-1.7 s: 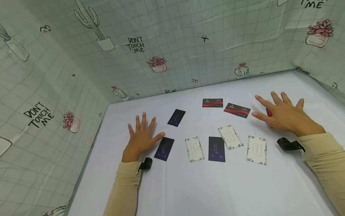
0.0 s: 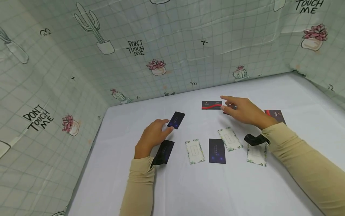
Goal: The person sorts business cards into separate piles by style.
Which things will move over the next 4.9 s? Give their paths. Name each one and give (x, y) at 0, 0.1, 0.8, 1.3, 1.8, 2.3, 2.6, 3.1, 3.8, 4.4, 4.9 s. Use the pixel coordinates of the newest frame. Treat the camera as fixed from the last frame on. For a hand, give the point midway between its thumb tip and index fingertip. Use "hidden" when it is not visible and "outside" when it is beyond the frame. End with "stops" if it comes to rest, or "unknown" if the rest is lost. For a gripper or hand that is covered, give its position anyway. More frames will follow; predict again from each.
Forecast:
right hand: (220, 103) (219, 103) (206, 108) (194, 110) (185, 111) stops

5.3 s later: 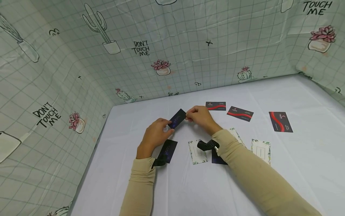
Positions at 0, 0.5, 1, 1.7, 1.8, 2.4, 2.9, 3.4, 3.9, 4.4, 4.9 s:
dark purple business card: (177, 119) (175, 123) (174, 128) (175, 130) (175, 130) stops
left hand: (174, 126) (170, 128) (168, 131) (169, 132) (169, 133) (170, 132) (172, 131) (172, 131) (171, 129) (165, 140) (161, 150)
right hand: (188, 114) (185, 120) (185, 125) (186, 127) (186, 127) (189, 126) (188, 126) (187, 125) (188, 125) (180, 131) (175, 139)

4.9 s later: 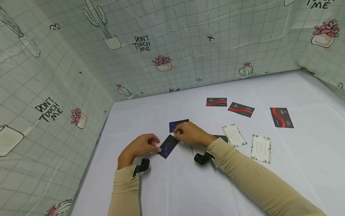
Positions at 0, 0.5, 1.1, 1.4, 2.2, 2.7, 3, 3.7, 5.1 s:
dark purple business card: (168, 146) (168, 146) (168, 146) (168, 146) (168, 145) (167, 144) (167, 143) (168, 138) (170, 126)
left hand: (162, 145) (162, 147) (161, 148) (161, 148) (161, 148) (162, 147) (161, 147) (163, 139) (162, 126)
right hand: (176, 135) (175, 139) (176, 138) (176, 138) (175, 137) (175, 134) (175, 133) (176, 128) (181, 120)

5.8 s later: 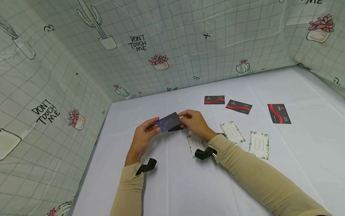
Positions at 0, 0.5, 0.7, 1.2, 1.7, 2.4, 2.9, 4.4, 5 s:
dark purple business card: (169, 122) (171, 120) (172, 118) (174, 118) (175, 120) (176, 122) stops
left hand: (161, 124) (162, 122) (163, 121) (166, 121) (167, 123) (168, 126) (169, 127) (168, 126) (190, 135)
right hand: (181, 117) (183, 115) (184, 114) (186, 114) (186, 116) (186, 119) (187, 119) (190, 112) (201, 117)

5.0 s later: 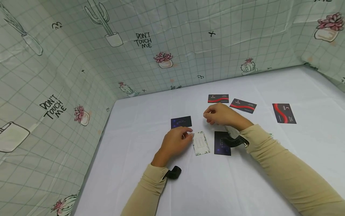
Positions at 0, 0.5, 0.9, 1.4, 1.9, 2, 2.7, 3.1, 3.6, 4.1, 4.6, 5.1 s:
dark purple business card: (222, 143) (222, 143) (222, 143) (222, 143) (222, 143) (222, 143) (226, 142) (225, 141) (224, 138) (221, 136) (220, 134) (218, 130)
left hand: (193, 133) (210, 142) (215, 136) (218, 134) (220, 140) (221, 140) (220, 143) (218, 143) (214, 143) (211, 141) (209, 139) (206, 133)
right hand: (205, 115) (214, 125) (219, 129) (220, 133) (221, 134) (221, 133) (222, 131) (222, 130) (222, 130) (222, 130) (220, 127) (218, 122)

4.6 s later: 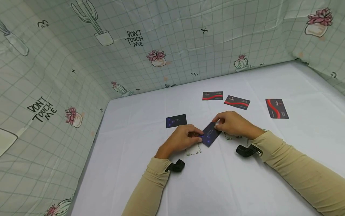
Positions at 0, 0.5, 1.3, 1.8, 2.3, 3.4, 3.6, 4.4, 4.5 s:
dark purple business card: (210, 134) (206, 129) (199, 123) (190, 117) (184, 114) (176, 118) stops
left hand: (203, 137) (200, 130) (190, 123) (179, 115) (175, 114) (169, 120) (169, 121) stops
right hand: (215, 125) (212, 120) (210, 116) (200, 111) (195, 109) (187, 115) stops

